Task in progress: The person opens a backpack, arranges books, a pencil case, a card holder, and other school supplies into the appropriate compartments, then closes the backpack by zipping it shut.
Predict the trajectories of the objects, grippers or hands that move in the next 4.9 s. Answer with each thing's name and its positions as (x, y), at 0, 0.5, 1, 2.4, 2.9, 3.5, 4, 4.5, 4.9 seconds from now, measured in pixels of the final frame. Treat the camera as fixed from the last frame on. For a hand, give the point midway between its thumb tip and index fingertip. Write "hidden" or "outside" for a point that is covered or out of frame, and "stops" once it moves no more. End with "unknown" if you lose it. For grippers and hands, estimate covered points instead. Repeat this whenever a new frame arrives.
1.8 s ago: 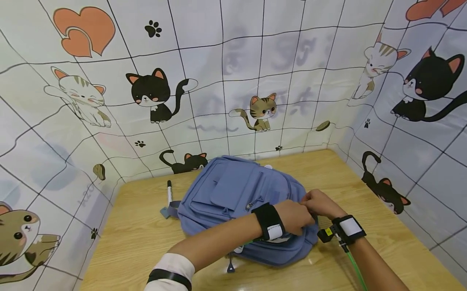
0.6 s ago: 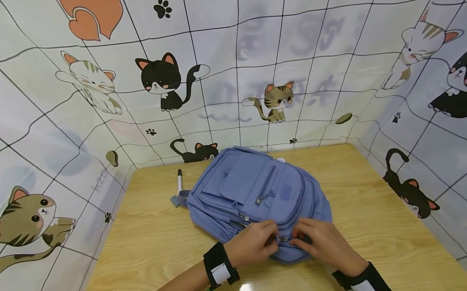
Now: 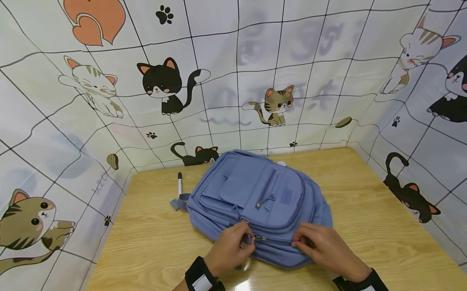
left hand: (256, 241) (235, 231) (225, 224) unknown
right hand: (297, 246) (297, 247) (295, 244) (271, 233) (296, 231) (315, 207) (315, 194) (291, 170) (290, 179)

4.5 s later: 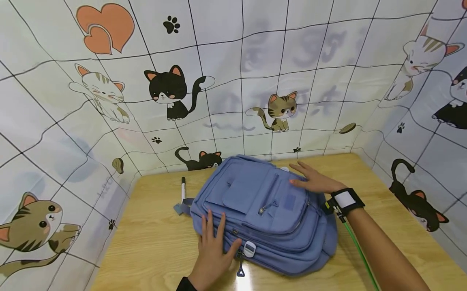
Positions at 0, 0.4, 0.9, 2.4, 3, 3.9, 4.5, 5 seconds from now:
left hand: (235, 225) (236, 217) (229, 201) (266, 237) (263, 233) (263, 234) (262, 222) (240, 186)
right hand: (294, 175) (294, 184) (301, 204) (290, 245) (315, 229) (305, 192) (295, 203) (290, 191)

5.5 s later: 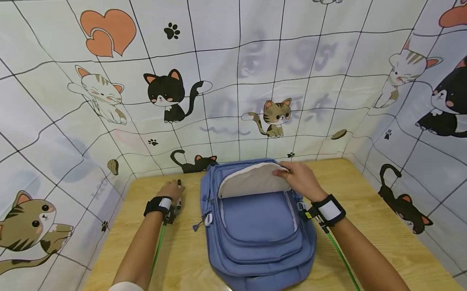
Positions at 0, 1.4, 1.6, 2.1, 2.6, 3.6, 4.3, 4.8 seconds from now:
white marker with black cap: hidden (268, 202) (258, 205) stops
right hand: (282, 175) (279, 169) (279, 170) (275, 167) (283, 176) (285, 178) (285, 181) (282, 186)

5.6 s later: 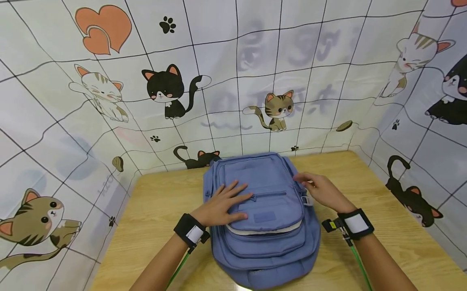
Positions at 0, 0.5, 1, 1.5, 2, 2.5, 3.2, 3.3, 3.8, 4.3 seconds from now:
right hand: (298, 186) (300, 191) (306, 207) (306, 229) (290, 244) (273, 248) (273, 240) (274, 240) stops

